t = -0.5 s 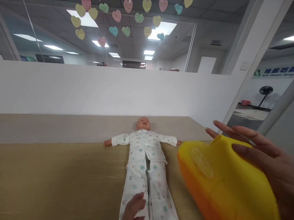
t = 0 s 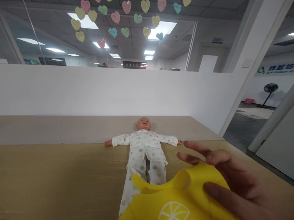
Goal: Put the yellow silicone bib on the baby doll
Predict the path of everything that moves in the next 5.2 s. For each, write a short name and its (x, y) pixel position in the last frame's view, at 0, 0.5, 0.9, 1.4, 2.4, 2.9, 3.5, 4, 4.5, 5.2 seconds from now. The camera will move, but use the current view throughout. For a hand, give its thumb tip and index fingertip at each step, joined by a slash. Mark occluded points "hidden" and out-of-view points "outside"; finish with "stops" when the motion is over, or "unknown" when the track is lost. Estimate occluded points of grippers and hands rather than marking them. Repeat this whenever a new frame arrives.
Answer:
yellow silicone bib: (177, 207) (163, 177) (152, 143) (146, 135) (143, 140) (144, 141) (143, 140) (143, 140) (143, 141) (143, 143)
right hand: (207, 184)/(210, 168) (192, 148)/(195, 133) (177, 120)/(176, 111) (161, 117)/(158, 114) (154, 124)/(154, 124) (152, 129)/(153, 129) (155, 124)/(154, 123) (152, 125)/(152, 126) (151, 125)/(148, 127) (148, 127)/(146, 126)

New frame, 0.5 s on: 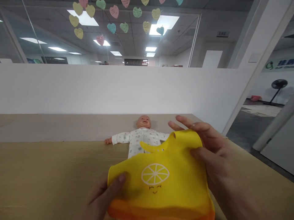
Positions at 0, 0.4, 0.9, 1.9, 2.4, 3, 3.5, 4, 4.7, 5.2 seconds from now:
yellow silicone bib: (158, 177) (149, 141) (146, 133) (143, 138) (144, 139) (143, 138) (144, 138) (143, 139) (143, 141) (142, 142)
left hand: (128, 169)/(129, 166) (131, 130)/(132, 134) (136, 119)/(136, 122) (137, 126)/(137, 128) (138, 125)/(138, 127) (137, 124)/(138, 128) (137, 123)/(138, 127) (137, 125)/(140, 129) (136, 127)/(139, 123) (134, 124)/(138, 125)
right hand: (190, 148)/(194, 132) (176, 118)/(175, 108) (160, 114)/(157, 111) (154, 122)/(155, 122) (153, 127)/(154, 127) (155, 122)/(154, 121) (152, 123)/(152, 124) (151, 123)/(148, 125) (148, 125)/(147, 124) (145, 126)/(144, 126)

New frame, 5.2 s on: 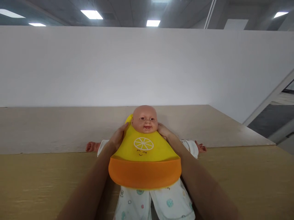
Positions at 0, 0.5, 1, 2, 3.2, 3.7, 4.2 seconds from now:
left hand: (131, 125)/(138, 126) (133, 132)/(133, 122) unknown

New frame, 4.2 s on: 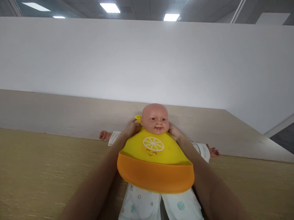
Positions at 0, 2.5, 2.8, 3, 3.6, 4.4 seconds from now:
left hand: (143, 126)/(144, 119) (142, 120)/(145, 120) (141, 121)/(145, 120) (140, 121)/(144, 120) (140, 121)/(146, 121) (143, 128)/(138, 129)

